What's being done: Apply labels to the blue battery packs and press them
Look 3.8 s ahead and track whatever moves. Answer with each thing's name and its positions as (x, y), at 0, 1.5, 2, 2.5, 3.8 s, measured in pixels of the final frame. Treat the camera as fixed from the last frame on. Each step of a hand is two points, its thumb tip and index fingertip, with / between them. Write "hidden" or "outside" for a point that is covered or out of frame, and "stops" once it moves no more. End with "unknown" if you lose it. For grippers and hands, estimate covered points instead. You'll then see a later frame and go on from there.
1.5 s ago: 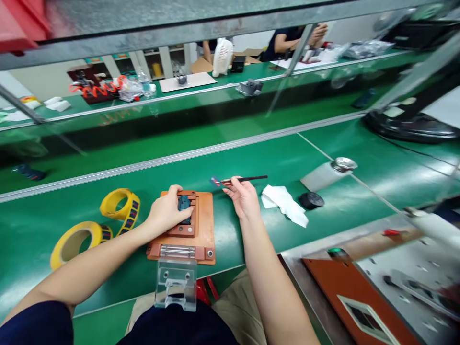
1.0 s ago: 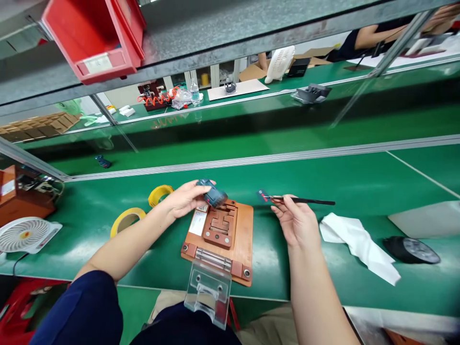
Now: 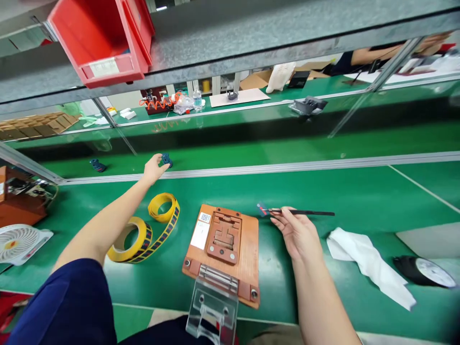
black tweezers with a small label: (298, 212) (297, 211) (294, 209) (301, 211) (310, 215)
right hand: (282, 207)/(281, 208) (289, 201)/(287, 206) (298, 199)/(286, 205) (309, 202)/(290, 202) (303, 209)/(296, 206)

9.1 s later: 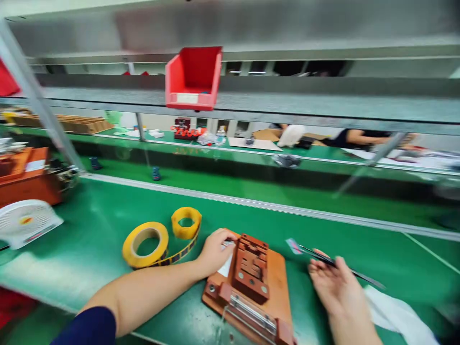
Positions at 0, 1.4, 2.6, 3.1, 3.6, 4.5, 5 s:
black tweezers with a small label: (334, 264) (322, 253) (344, 265) stops

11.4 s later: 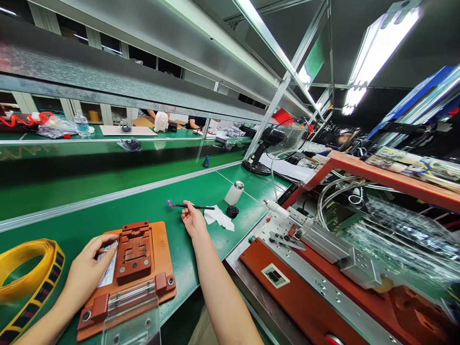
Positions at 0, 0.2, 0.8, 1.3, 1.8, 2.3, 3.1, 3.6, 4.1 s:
right hand: (188, 201)/(186, 201) (188, 201)/(186, 202) (187, 201)/(186, 201) (186, 200)/(185, 200) (182, 203)/(183, 197) (177, 207)/(180, 199) (183, 204)/(183, 199) stops

